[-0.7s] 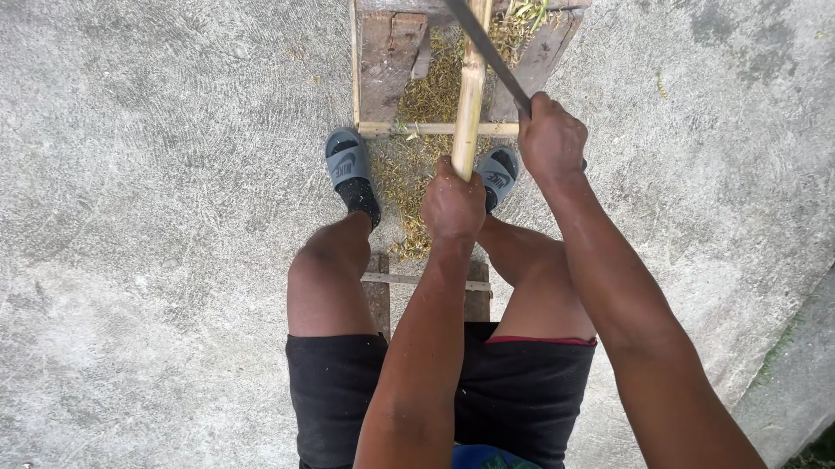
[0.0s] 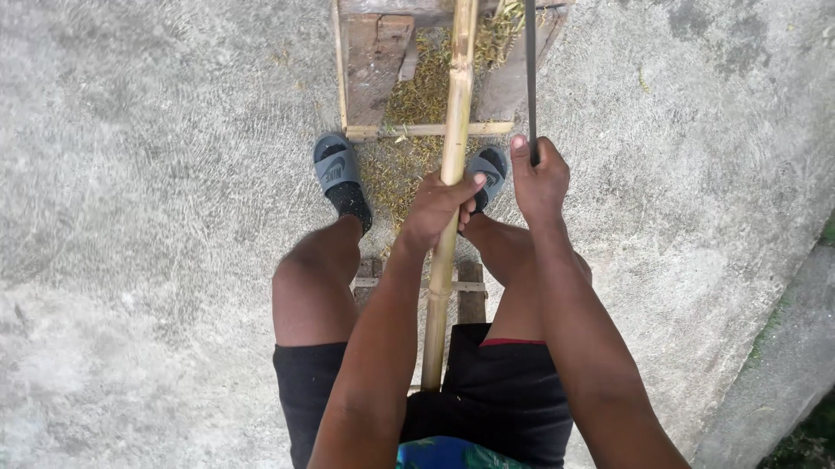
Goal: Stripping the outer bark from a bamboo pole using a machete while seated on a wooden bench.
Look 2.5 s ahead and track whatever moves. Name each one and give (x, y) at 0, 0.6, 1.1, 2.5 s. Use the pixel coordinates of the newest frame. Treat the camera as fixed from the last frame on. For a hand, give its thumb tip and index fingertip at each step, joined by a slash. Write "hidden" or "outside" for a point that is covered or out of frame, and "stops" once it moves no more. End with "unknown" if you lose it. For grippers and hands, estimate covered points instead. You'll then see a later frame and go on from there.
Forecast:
bamboo pole: (451, 169) (454, 176) (466, 206) (492, 207)
machete: (531, 72) (557, 92) (513, 107) (527, 124)
left hand: (480, 175)/(471, 185) (473, 201)/(465, 197) (477, 255)/(466, 261) (511, 248)/(505, 248)
right hand: (517, 137)/(524, 167) (553, 156)/(542, 190) (524, 185)/(528, 209) (552, 169)/(583, 183)

